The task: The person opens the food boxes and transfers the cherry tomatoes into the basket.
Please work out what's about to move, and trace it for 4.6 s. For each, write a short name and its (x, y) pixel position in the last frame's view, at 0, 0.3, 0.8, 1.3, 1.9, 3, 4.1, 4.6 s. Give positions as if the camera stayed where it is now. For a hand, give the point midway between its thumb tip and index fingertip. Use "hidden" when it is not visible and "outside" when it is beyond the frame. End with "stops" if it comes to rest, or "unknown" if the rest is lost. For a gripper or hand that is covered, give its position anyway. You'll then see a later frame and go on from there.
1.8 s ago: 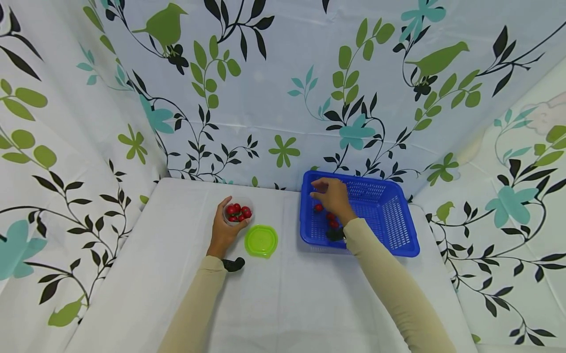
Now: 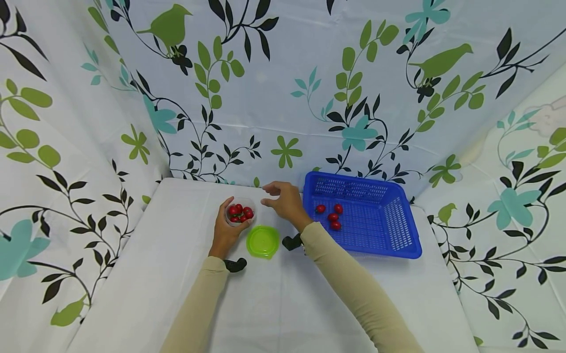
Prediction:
right hand: (258, 195) (253, 197) (245, 201) (239, 204) (234, 205) (229, 210) (228, 211) (232, 206)

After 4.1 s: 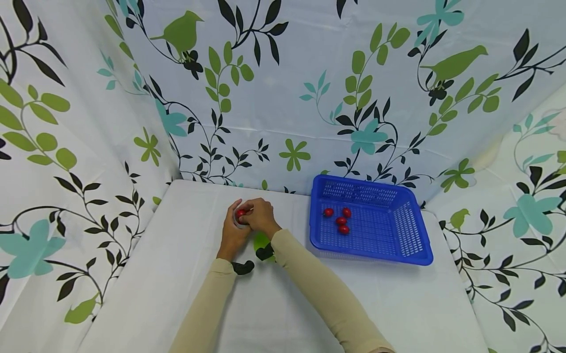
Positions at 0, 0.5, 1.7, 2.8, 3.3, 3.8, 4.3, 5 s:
red cherry tomato: (241, 213) (244, 208) (269, 195) (292, 193) (304, 195) (313, 196) (323, 200) (334, 202)
right hand: (236, 213) (240, 208) (265, 195) (288, 193) (299, 196) (308, 197) (320, 200) (331, 204)

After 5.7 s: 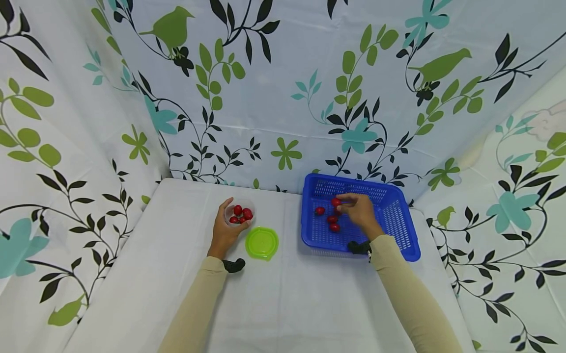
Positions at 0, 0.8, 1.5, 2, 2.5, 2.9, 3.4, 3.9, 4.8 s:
red cherry tomato: (335, 202) (341, 205) (346, 207) (345, 210) (344, 212) stops
right hand: (332, 203) (339, 206) (344, 209) (342, 212) (340, 214) (340, 214) (341, 207) (330, 197) (310, 193)

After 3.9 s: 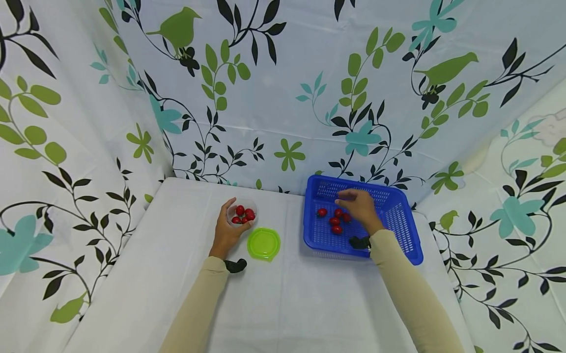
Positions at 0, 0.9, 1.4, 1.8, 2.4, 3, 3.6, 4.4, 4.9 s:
right hand: (333, 198) (313, 195) (302, 195) (289, 195) (273, 198) (258, 205) (248, 205) (239, 206) (234, 207)

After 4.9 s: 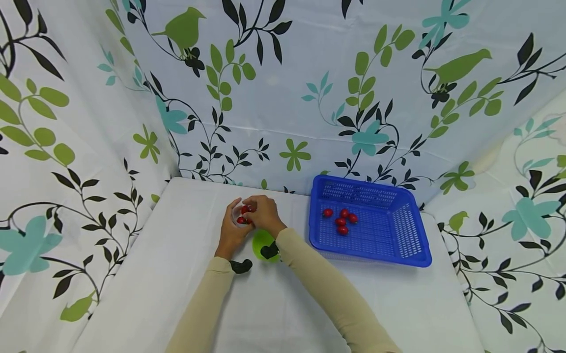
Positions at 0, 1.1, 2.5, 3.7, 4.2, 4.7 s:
red cherry tomato: hidden (243, 211) (240, 214) (239, 211) (248, 207) (257, 203)
right hand: (240, 208) (237, 208) (235, 214) (235, 211) (243, 208) (252, 203)

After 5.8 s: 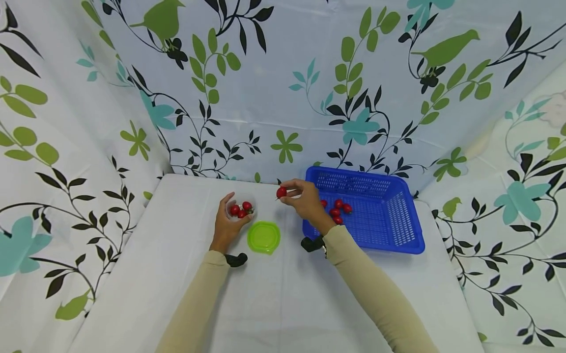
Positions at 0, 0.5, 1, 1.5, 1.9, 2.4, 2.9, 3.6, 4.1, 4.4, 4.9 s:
red cherry tomato: (281, 193) (298, 193) (314, 194) (326, 196) (334, 197) (342, 197) (348, 195) (353, 200) (357, 200) (358, 202) (355, 207)
right hand: (276, 193) (293, 193) (310, 195) (322, 196) (329, 197) (337, 197) (343, 196) (348, 201) (352, 201) (353, 204) (350, 207)

